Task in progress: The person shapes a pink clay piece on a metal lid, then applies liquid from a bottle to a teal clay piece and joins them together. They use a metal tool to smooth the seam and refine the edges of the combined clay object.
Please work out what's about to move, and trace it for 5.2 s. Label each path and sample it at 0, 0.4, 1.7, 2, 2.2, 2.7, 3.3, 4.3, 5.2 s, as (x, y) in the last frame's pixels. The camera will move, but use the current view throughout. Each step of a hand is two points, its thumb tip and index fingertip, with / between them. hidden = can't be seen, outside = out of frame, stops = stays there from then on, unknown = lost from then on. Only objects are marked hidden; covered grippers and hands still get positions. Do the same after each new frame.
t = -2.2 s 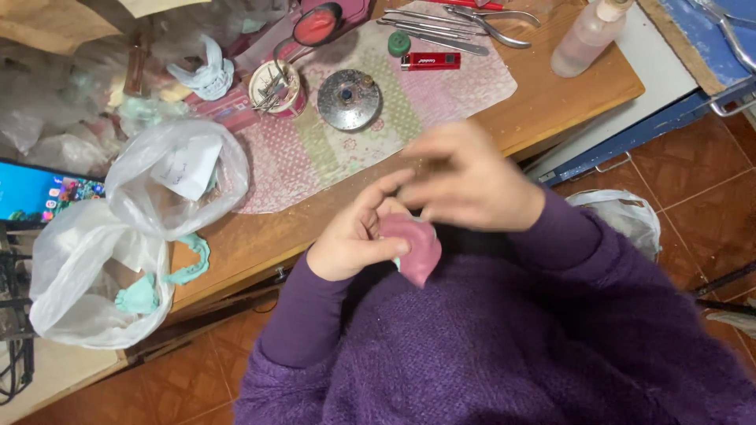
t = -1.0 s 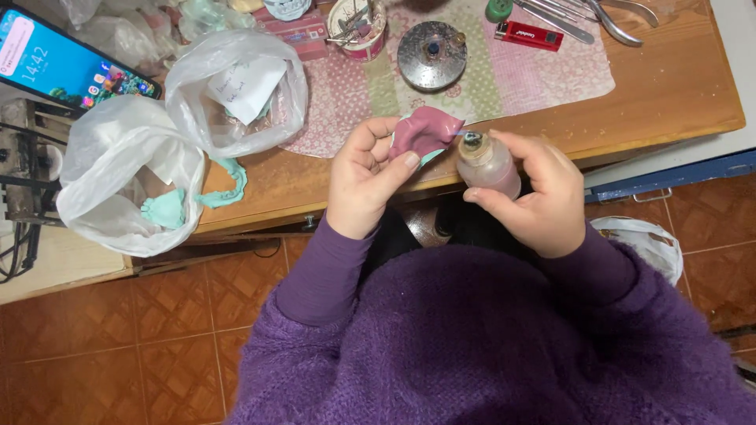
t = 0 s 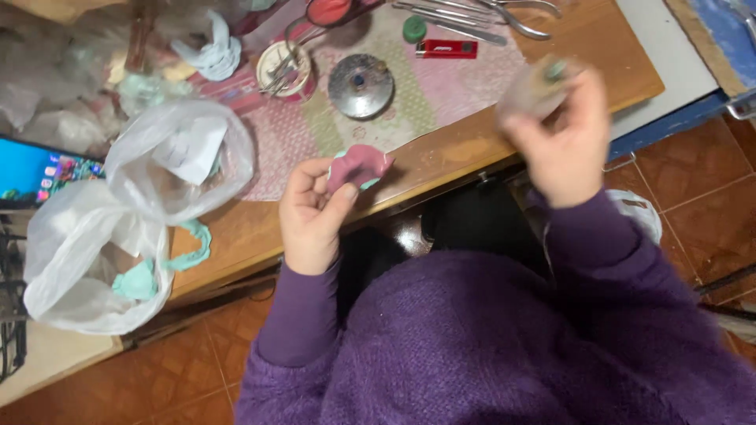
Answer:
pink wax on teal dental mold: (359, 169) (357, 185) (380, 200) (379, 190) (390, 196) (396, 217) (390, 223) (398, 197) (375, 199)
translucent torch bottle: (534, 94) (613, 32) (572, 56) (572, 56) (572, 56) (572, 56) (572, 56) (572, 56) (608, 43)
left hand: (351, 194)/(336, 165) (357, 194)/(319, 144) (386, 221)/(375, 192) (378, 209)/(370, 185) (384, 219)/(372, 190) (407, 245)/(401, 211) (406, 248)/(395, 222) (358, 208)/(335, 159) (375, 206)/(364, 190)
right hand: (512, 122)/(546, 70) (598, 59)/(649, 14) (383, 212)/(387, 182) (387, 209)/(387, 165) (403, 215)/(405, 176) (411, 232)/(414, 188) (397, 233)/(398, 206) (424, 193)/(429, 142) (584, 64)/(627, 29)

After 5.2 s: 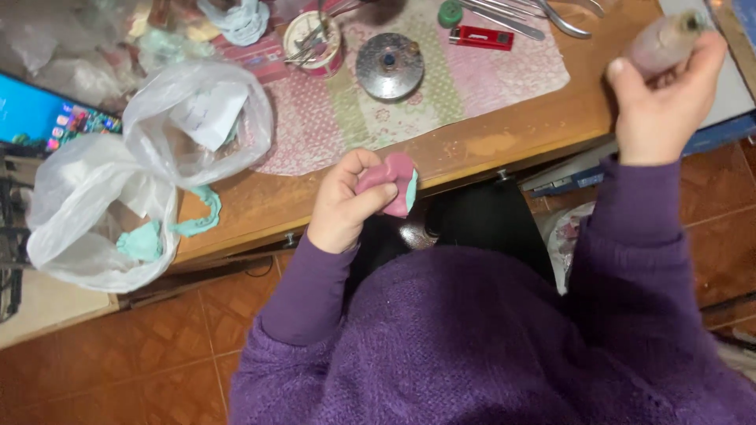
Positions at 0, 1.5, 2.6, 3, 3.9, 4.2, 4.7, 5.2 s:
pink wax on teal dental mold: (391, 184) (388, 169) (308, 189) (294, 191) (240, 200) (285, 175) (319, 164) (379, 177)
translucent torch bottle: (661, 46) (457, 167) (647, 45) stops
flat metal scalpel: (502, 19) (502, 19) (529, 12) (537, 10) (231, 179) (285, 158) (326, 147) (387, 131)
left hand: (391, 192)/(381, 173) (395, 186)/(375, 149) (309, 196)/(276, 155) (297, 197)/(262, 159) (238, 202)/(197, 193) (285, 176)/(250, 147) (320, 169)/(293, 135) (381, 172)/(362, 133)
right hand: (623, 69)/(677, 35) (438, 188)/(460, 139) (520, 23)/(525, 20) (583, 45)/(550, 35) (301, 254)/(287, 175) (323, 215)/(341, 133) (690, 185)/(686, 217) (389, 205)/(395, 196)

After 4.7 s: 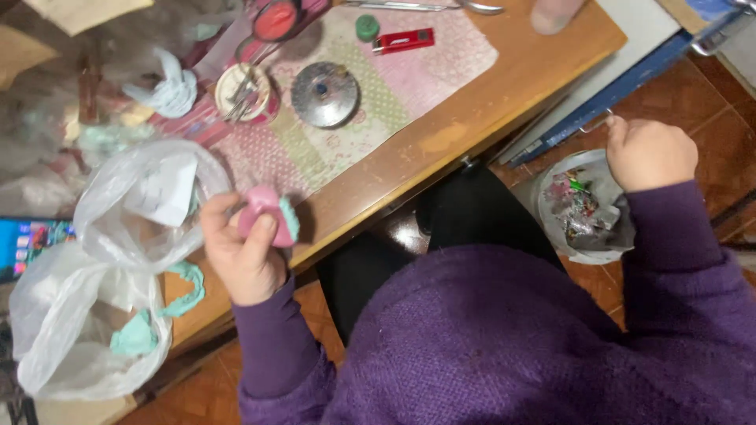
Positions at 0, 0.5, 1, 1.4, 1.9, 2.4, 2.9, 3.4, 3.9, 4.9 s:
pink wax on teal dental mold: (268, 217) (319, 216) (317, 214) (313, 215) (325, 215) (328, 220) (322, 222) (326, 228) (340, 232) (347, 258)
flat metal scalpel: (270, 201) (316, 172) (305, 173) (394, 121) (404, 209) (372, 267) (370, 268) (374, 264) (386, 257) (413, 225)
left hand: (270, 222)/(234, 200) (318, 212)/(291, 180) (316, 212)/(291, 182) (320, 223)/(291, 192) (327, 217)/(285, 191) (333, 222)/(295, 199) (331, 224)/(296, 208) (331, 226)/(293, 209) (337, 228)/(302, 207) (347, 260)/(325, 216)
right hand: (621, 119)/(629, 148) (346, 234)/(348, 225) (336, 234)/(344, 237) (397, 114)/(393, 115) (368, 199)/(370, 192) (346, 243)/(351, 249) (342, 243)/(350, 245) (348, 244)/(352, 248) (364, 245)/(365, 249) (400, 248)/(416, 238)

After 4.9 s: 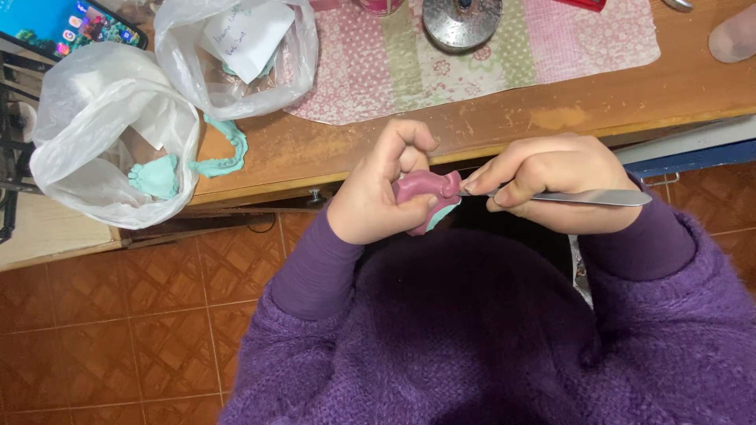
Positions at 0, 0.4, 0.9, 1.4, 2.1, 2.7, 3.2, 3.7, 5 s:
pink wax on teal dental mold: (428, 198) (424, 162) (422, 164) (422, 171) (424, 186) (427, 199) (428, 176) (441, 153) (425, 130)
translucent torch bottle: (734, 38) (734, 38) (734, 38) (734, 38) (734, 38) (734, 38) (734, 38) outside (492, 150)
flat metal scalpel: (555, 196) (557, 193) (560, 181) (546, 193) (530, 209) (531, 225) (603, 201) outside (544, 165)
left hand: (425, 201)/(430, 144) (429, 175)/(404, 138) (422, 172)/(429, 129) (420, 179)/(431, 137) (425, 185)/(419, 120) (421, 193)/(429, 133) (422, 178)/(425, 109) (445, 163)/(441, 116) (443, 161)/(413, 102)
right hand: (492, 215)/(518, 212) (499, 202)/(525, 201) (501, 204)/(524, 186) (492, 214)/(515, 199) (484, 222)/(504, 210) (500, 237)/(477, 220) (546, 197)/(559, 194) (749, 28)/outside (473, 179)/(533, 171)

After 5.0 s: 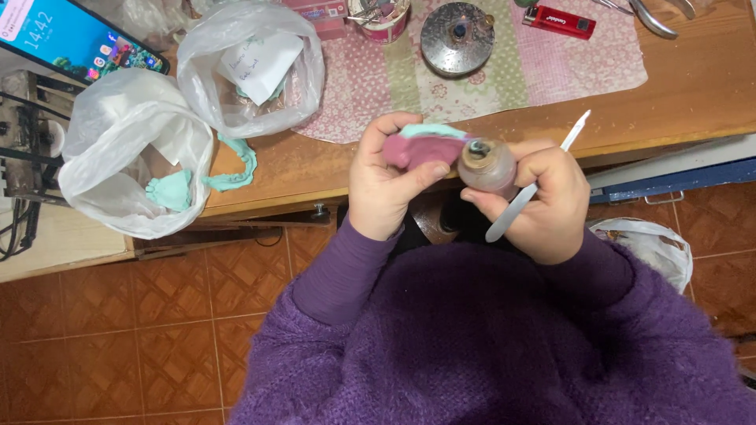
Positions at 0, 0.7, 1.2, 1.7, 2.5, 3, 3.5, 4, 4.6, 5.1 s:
pink wax on teal dental mold: (424, 146) (434, 136) (434, 135) (432, 139) (444, 166) (444, 171) (438, 170) (436, 170) (432, 171) (425, 166)
translucent torch bottle: (487, 165) (476, 165) (485, 158) (504, 152) (708, 68) stops
flat metal scalpel: (536, 179) (525, 179) (534, 175) (550, 171) outside (534, 205) (509, 206) (502, 203) (496, 206) (492, 209)
left hand: (441, 176)/(412, 121) (441, 178)/(425, 110) (446, 172)/(420, 105) (445, 176)/(421, 108) (441, 183)/(435, 146) (459, 177)/(433, 121) (454, 177)/(427, 122) (456, 175)/(428, 123) (448, 173)/(414, 131) (441, 168)/(402, 133)
right hand: (470, 193)/(526, 185) (458, 193)/(510, 187) (468, 179)/(520, 188) (482, 173)/(537, 181) outside/(735, 59) (478, 189)/(492, 179) (458, 183)/(482, 191) (455, 179)/(476, 189) (453, 187)/(473, 194) (450, 187)/(469, 195)

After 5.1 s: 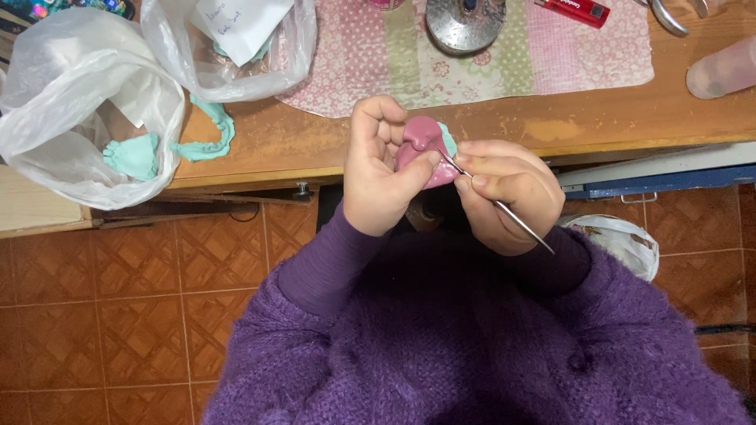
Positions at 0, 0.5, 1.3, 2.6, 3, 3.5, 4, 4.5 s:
pink wax on teal dental mold: (426, 151) (421, 143) (419, 143) (433, 164) (413, 154) (454, 135) (487, 148) (463, 118)
translucent torch bottle: (722, 70) (722, 70) (722, 70) (722, 70) (722, 70) (722, 70) (722, 70) (613, 118)
flat metal scalpel: (497, 203) (496, 201) (505, 207) (538, 169) (672, 164) outside outside (638, 166)
thin pink wax strip: hidden hidden hidden (460, 152) (566, 147) (705, 270) hidden hidden
left hand: (443, 154)/(404, 112) (434, 148)/(391, 117) (428, 145)/(386, 119) (435, 165)/(432, 152) (412, 153)/(391, 117) (454, 140)/(461, 94) (485, 150)/(480, 114) (466, 133)/(458, 90)
right hand: (453, 176)/(474, 186) (452, 176)/(468, 186) (460, 186)/(469, 191) (466, 166)/(520, 181) (599, 137)/(666, 147) outside (728, 95)/outside (573, 152)/(652, 139)

